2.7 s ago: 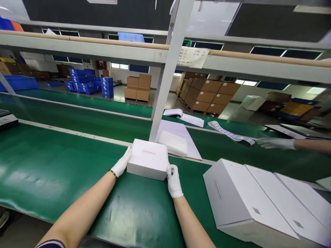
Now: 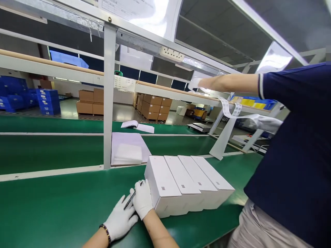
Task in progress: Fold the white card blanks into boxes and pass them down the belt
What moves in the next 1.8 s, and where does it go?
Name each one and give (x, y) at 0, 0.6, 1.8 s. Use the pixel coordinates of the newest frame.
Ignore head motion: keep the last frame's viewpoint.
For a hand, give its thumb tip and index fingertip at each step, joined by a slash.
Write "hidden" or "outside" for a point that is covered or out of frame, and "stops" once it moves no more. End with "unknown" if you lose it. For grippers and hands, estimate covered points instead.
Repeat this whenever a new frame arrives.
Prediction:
white cardboard box: (162, 185) (168, 177) (168, 177)
black pen: (132, 197) (149, 188) (116, 203)
white foam sheet: (128, 152) (128, 152) (108, 177)
left hand: (136, 214)/(141, 200) (111, 198)/(112, 190) (104, 194)/(110, 189)
right hand: (131, 190)/(131, 187) (147, 175)/(145, 175) (110, 194)/(113, 195)

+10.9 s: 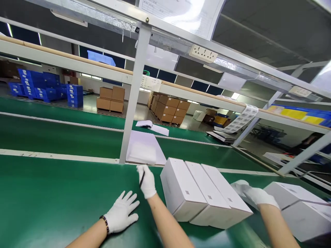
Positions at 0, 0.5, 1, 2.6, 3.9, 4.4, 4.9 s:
black pen: (142, 179) (145, 166) (147, 157) (133, 192) (134, 194) (135, 193) (136, 210)
white foam sheet: (142, 152) (140, 151) (139, 151) (126, 166) (130, 169) (130, 171) (111, 193)
white cardboard box: hidden hidden hidden hidden outside outside (41, 231)
left hand: (138, 216)/(141, 202) (127, 194)/(129, 189) (128, 194)/(130, 190) (121, 194)/(122, 192) (55, 192)/(57, 193) outside (46, 230)/(61, 213)

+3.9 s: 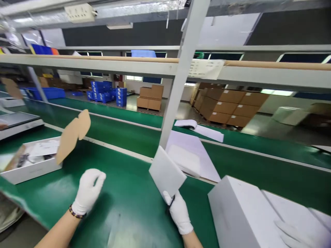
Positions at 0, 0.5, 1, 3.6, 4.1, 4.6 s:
black pen: (170, 203) (171, 202) (172, 227) hidden outside (177, 234)
white foam sheet: (167, 174) (167, 175) (145, 194) hidden hidden hidden
white cardboard box: (39, 158) (36, 160) (88, 208) (118, 221) (120, 231) (144, 199)
left hand: (102, 175)/(103, 175) (34, 172)/(38, 166) (94, 204)/(105, 194) (110, 173)/(118, 169) (109, 238)/(121, 207) (127, 195)/(124, 183)
right hand: (166, 191)/(166, 190) (165, 190)/(167, 189) (154, 227)/(155, 224) (172, 180)/(158, 185) outside/(153, 247) (169, 227)/(174, 222)

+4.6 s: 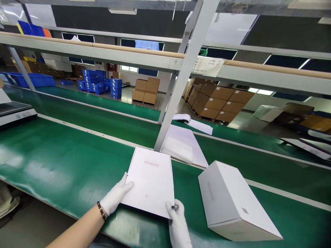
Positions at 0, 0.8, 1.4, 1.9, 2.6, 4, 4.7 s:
black pen: (175, 207) (169, 194) (178, 180) (199, 235) (191, 165) (171, 178) (214, 192)
white cardboard box: (150, 180) (154, 162) (156, 163) (148, 189) (153, 197) (215, 189) (270, 209)
left hand: (133, 179)/(128, 169) (136, 174)/(139, 164) (141, 163)/(136, 152) (132, 171)/(144, 173) (131, 190)/(145, 177) (186, 205)/(193, 189) (173, 191)/(174, 183)
right hand: (169, 202)/(172, 198) (165, 185)/(167, 180) (174, 174)/(178, 178) (190, 218)/(182, 215) (173, 164)/(181, 175) (170, 174)/(174, 174) (211, 180)/(205, 176)

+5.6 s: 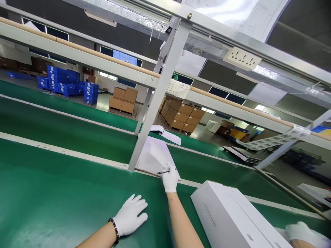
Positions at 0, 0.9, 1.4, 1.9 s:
black pen: (166, 171) (151, 206) stops
white foam sheet: (156, 157) (143, 177) stops
left hand: (146, 216)/(149, 206) (148, 207)/(153, 207) stops
right hand: (165, 169)/(164, 168) (143, 196)/(144, 195) stops

